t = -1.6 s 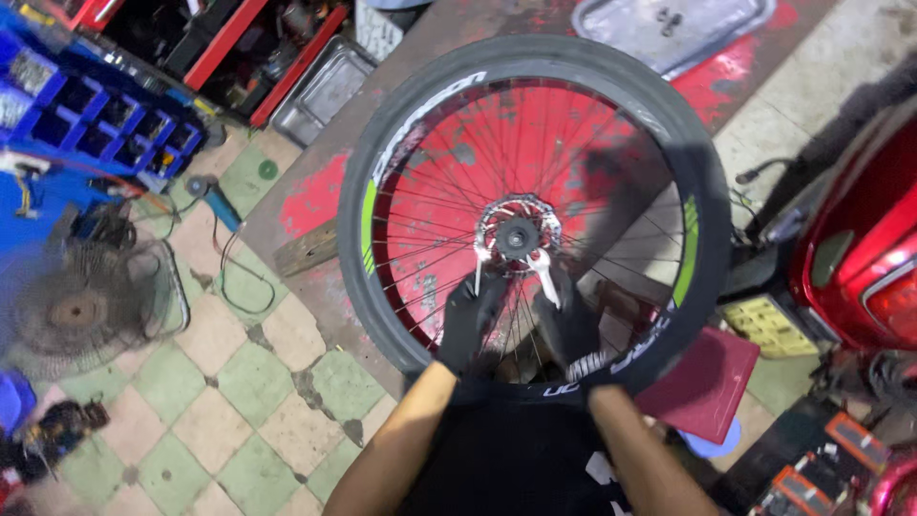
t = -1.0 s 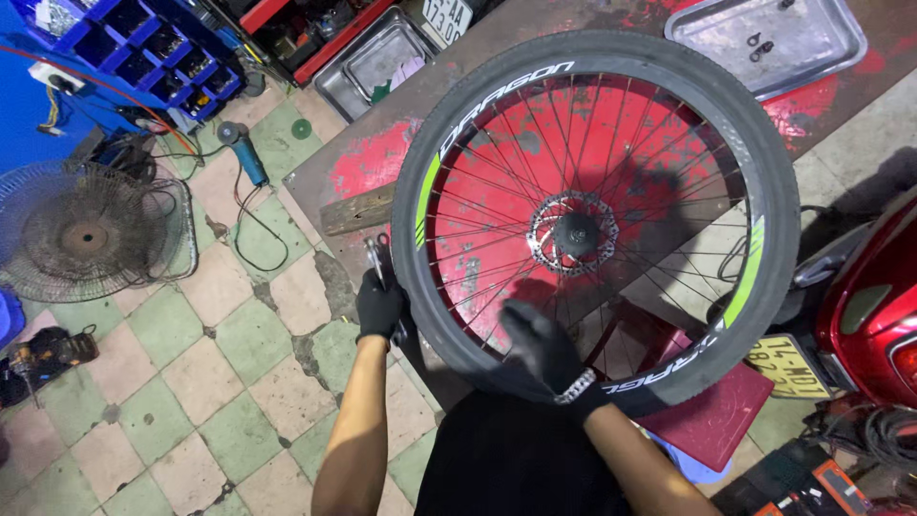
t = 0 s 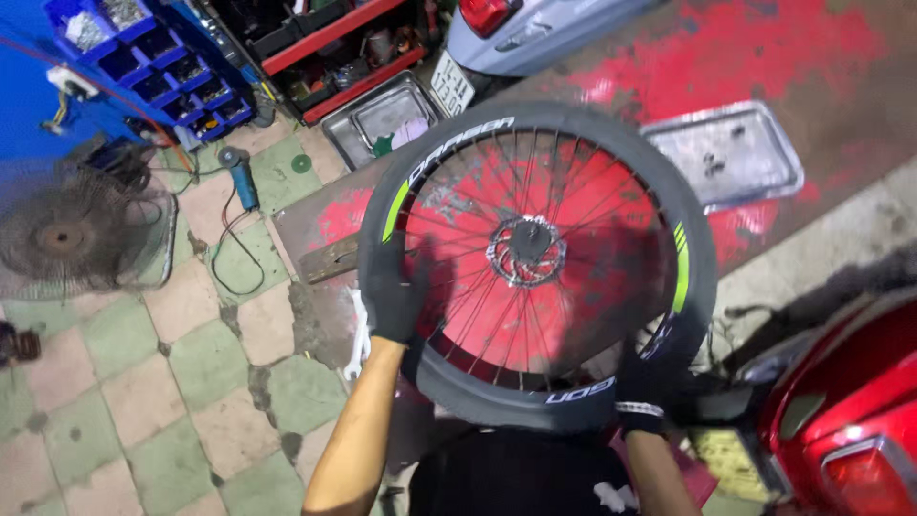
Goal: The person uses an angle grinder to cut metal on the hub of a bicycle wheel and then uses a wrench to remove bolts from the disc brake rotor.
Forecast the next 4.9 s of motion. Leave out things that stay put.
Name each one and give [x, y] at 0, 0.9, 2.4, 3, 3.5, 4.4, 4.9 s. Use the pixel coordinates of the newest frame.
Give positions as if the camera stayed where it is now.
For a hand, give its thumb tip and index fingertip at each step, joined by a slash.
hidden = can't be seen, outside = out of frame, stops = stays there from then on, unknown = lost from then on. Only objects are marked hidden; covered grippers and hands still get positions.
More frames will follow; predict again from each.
bicycle wheel with disc rotor: [534, 264] [549, 252] [554, 247] [555, 245] [555, 245] [550, 246] [548, 247]
left hand: [430, 257]/[400, 233] [565, 243]/[542, 227] [561, 249]/[543, 224] [565, 250]/[555, 216] [569, 240]/[551, 227] [567, 231]/[547, 222] [555, 221]/[541, 224]
right hand: [632, 326]/[664, 309] [553, 257]/[547, 221] [554, 262]/[549, 220] [554, 261]/[549, 220] [558, 261]/[548, 220] [543, 256]/[547, 225] [549, 251]/[547, 223]

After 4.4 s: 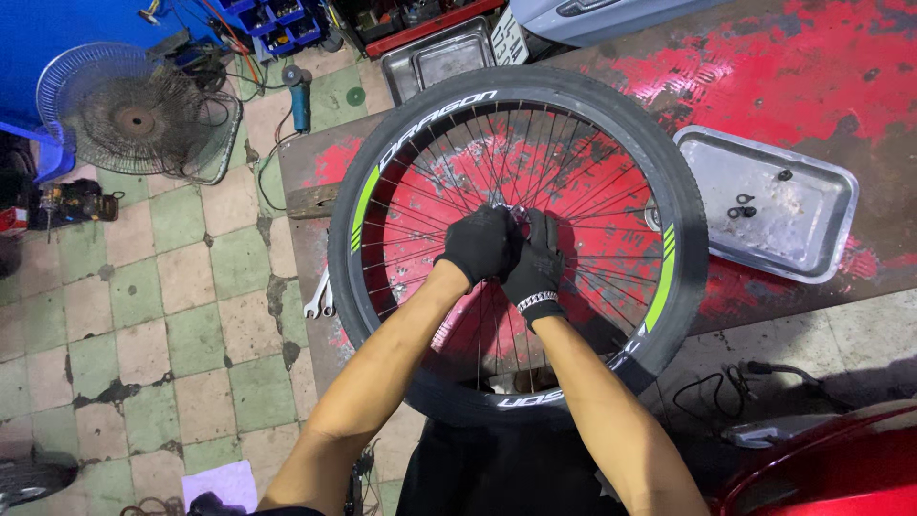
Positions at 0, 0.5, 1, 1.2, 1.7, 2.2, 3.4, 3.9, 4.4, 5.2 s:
bicycle wheel with disc rotor: [517, 247] [515, 247] [517, 245] [515, 244] [515, 242] [517, 243] [480, 249] stops
left hand: [520, 241]/[505, 224] [512, 226]/[499, 224] [508, 220]/[497, 220] [510, 225]/[494, 226] [513, 226]/[498, 227] [509, 222]/[491, 226] [464, 256]/[457, 237] stops
right hand: [494, 258]/[508, 226] [502, 254]/[509, 224] [497, 256]/[507, 224] [496, 258]/[510, 230] [497, 256]/[512, 226] [499, 259]/[506, 224] [473, 243]/[489, 237] [485, 239]/[492, 241] [477, 244]/[483, 238] [645, 206]/[657, 210]

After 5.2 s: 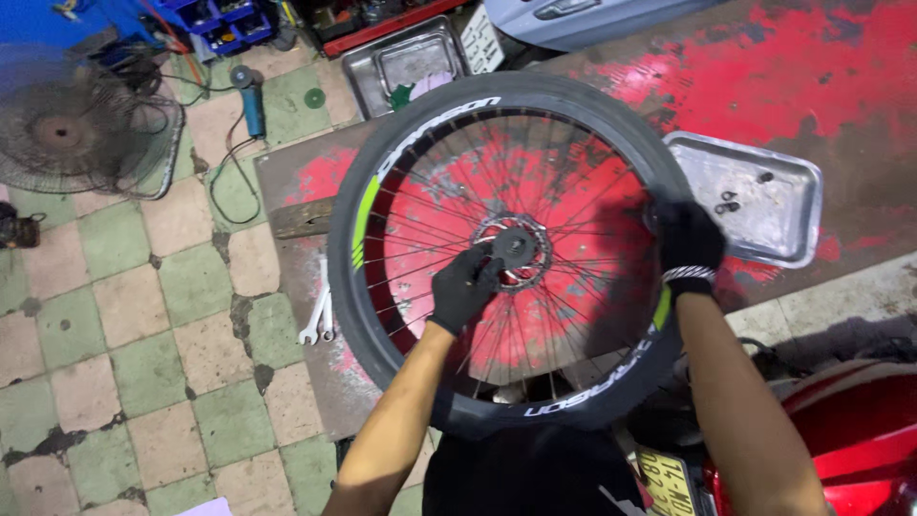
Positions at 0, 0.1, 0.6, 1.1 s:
bicycle wheel with disc rotor: [512, 254] [509, 256] [531, 256] [529, 261]
left hand: [500, 265]/[489, 245] [495, 265]/[484, 245] [509, 265]/[493, 245] [520, 250]/[508, 248]
right hand: [665, 209]/[673, 212] [701, 205]/[706, 214] [680, 259]/[711, 255] [512, 289]/[542, 250]

